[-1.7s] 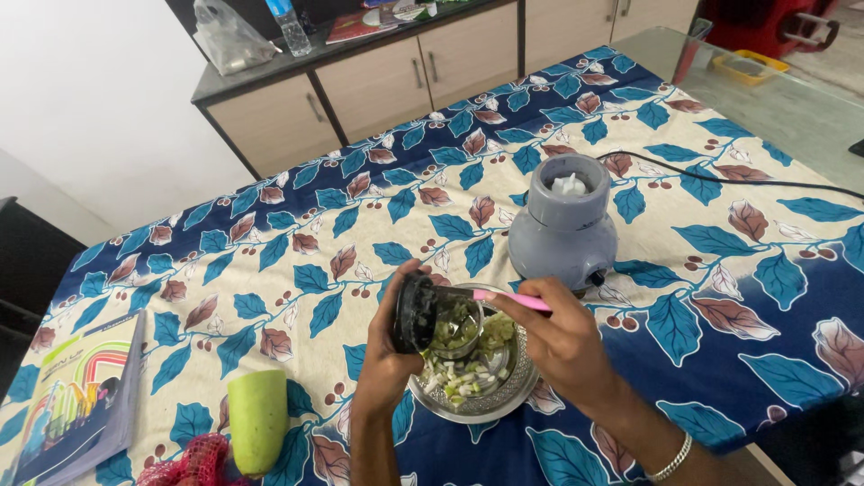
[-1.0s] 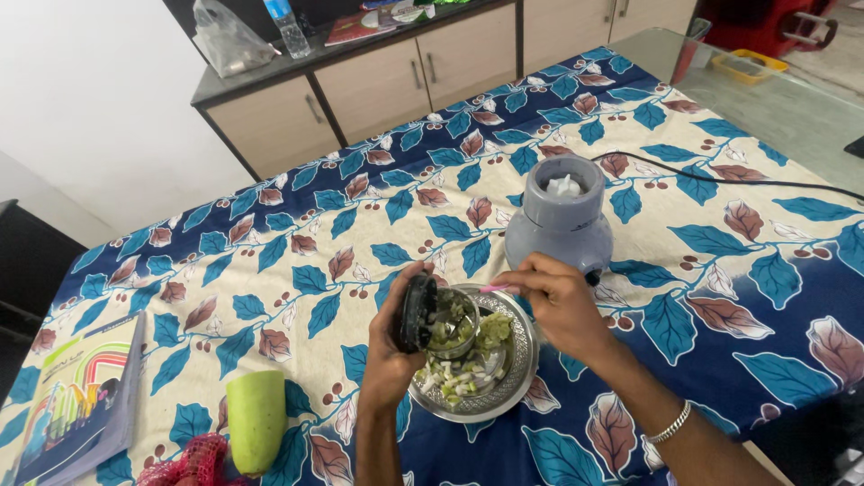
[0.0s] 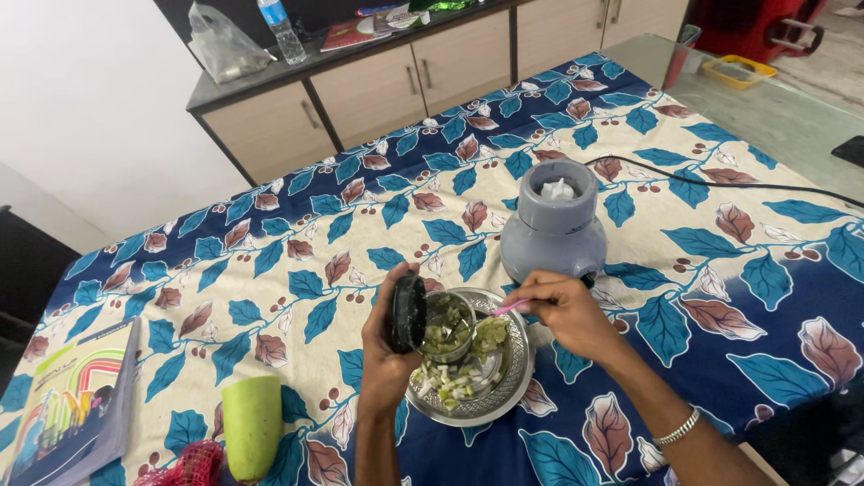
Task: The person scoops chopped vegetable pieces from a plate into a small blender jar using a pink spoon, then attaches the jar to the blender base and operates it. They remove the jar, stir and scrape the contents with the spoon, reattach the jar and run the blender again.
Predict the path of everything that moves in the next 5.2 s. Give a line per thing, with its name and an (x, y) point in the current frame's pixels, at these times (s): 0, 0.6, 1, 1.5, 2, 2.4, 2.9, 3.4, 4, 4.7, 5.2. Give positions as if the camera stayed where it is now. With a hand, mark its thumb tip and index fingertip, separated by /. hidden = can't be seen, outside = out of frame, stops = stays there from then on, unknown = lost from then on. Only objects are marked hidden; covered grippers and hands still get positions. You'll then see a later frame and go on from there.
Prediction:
black blender jar lid: (406, 312) (354, 299) (351, 309) (368, 322) (358, 335) (358, 335) (363, 333) (369, 295) (456, 237) (523, 247) (560, 252)
small steel blender jar: (445, 328) (445, 328) (445, 328) (445, 328) (445, 328) (440, 332) (287, 322) (294, 324) (476, 291) (573, 280) (636, 286)
pink-handled knife: (499, 311) (514, 318) (508, 323) (555, 323) (547, 348) (547, 355) stops
left hand: (434, 350)/(407, 264) (385, 325)/(324, 276) (385, 325)/(325, 297) (397, 341)/(344, 305) (429, 392)/(381, 290) (458, 369)/(405, 277) (332, 322)/(234, 302) (334, 320)/(242, 315) (492, 300)/(395, 249) (549, 286)/(503, 228) (579, 285)/(542, 234)
right hand: (517, 305)/(499, 301) (542, 338)/(528, 321) (535, 334)/(529, 316) (579, 342)/(575, 323) (565, 355)/(569, 355) (560, 356)/(567, 359) (371, 348)/(380, 267) (371, 336)/(384, 250) (448, 278)/(459, 205) (557, 339)/(549, 221) (577, 328)/(601, 239)

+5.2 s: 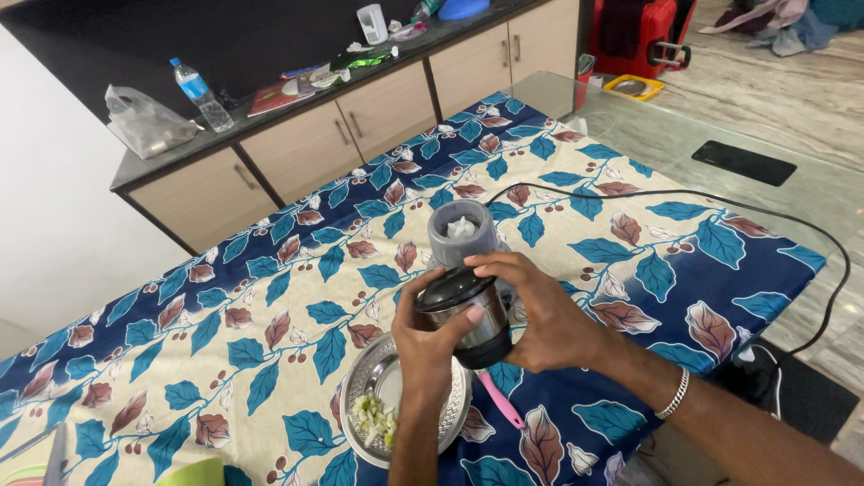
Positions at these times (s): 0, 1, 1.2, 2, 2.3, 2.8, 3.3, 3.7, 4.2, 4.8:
black blender jar lid: (452, 288) (452, 187) (451, 189) (446, 194) (439, 195) (452, 192) stops
small steel blender jar: (468, 321) (458, 214) (458, 216) (455, 218) (449, 219) (455, 220) stops
left hand: (477, 314)/(443, 272) (487, 204)/(441, 164) (480, 213)/(436, 175) (473, 215)/(434, 170) (463, 215)/(429, 170) (477, 225)/(441, 177) (474, 217)/(458, 171) stops
right hand: (485, 354)/(480, 273) (469, 226)/(454, 161) (474, 219)/(454, 169) (469, 217)/(454, 179) (458, 220)/(450, 175) (502, 313)/(513, 313) (500, 308)/(508, 317) stops

